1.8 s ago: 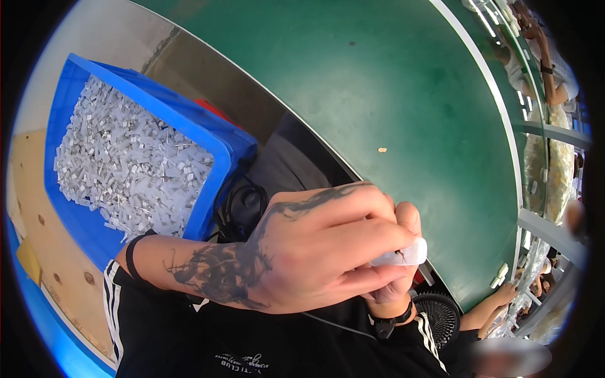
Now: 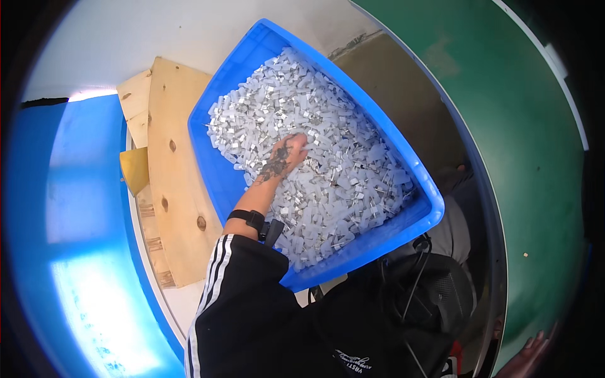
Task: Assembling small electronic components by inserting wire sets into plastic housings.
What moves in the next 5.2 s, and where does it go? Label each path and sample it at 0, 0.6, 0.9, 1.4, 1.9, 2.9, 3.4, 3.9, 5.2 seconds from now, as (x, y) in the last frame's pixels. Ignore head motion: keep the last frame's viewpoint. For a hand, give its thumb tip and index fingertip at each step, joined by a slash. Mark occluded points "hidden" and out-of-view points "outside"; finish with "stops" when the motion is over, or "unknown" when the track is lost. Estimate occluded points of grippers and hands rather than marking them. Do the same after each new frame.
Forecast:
white plastic housing with metal pin: hidden hidden hidden hidden (440, 303) (488, 320) (491, 320) (494, 326) hidden
left hand: (304, 153)/(304, 140) (330, 174)/(322, 163) (326, 175)/(320, 165) (323, 170)/(317, 157) (449, 284)/(458, 282) (482, 323)/(503, 305) (481, 316)/(497, 311) (484, 334)/(511, 314) (313, 203)/(318, 194)
right hand: (545, 338)/(551, 323) (537, 326)/(548, 313) (536, 325)/(548, 312) (529, 328)/(540, 311) (452, 303)/(454, 294) (490, 318)/(488, 309) (490, 314)/(488, 305) (487, 323)/(491, 314) unknown

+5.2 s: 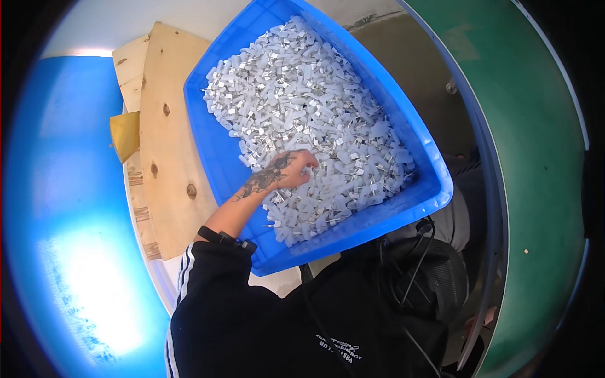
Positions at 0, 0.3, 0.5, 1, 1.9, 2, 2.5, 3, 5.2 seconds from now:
white plastic housing with metal pin: hidden hidden hidden hidden (516, 304) (513, 307) (502, 318) (499, 317) hidden
left hand: (307, 176)/(313, 167) (312, 174)/(312, 169) (311, 171)/(310, 168) (305, 171)/(307, 163) (497, 308)/(521, 291) (496, 312)/(521, 294) (491, 317)/(500, 313) (486, 316)/(494, 310) (278, 162)/(283, 148)

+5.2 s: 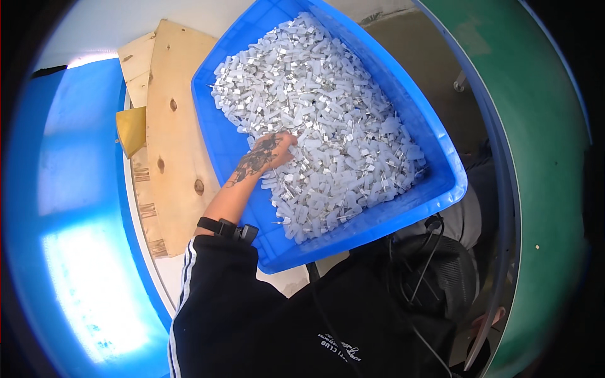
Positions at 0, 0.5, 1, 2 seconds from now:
white plastic housing with metal pin: hidden hidden (300, 162) (477, 290)
left hand: (288, 157)/(294, 144) (293, 164)/(297, 155) (299, 167)/(299, 164) (472, 291)/(492, 275)

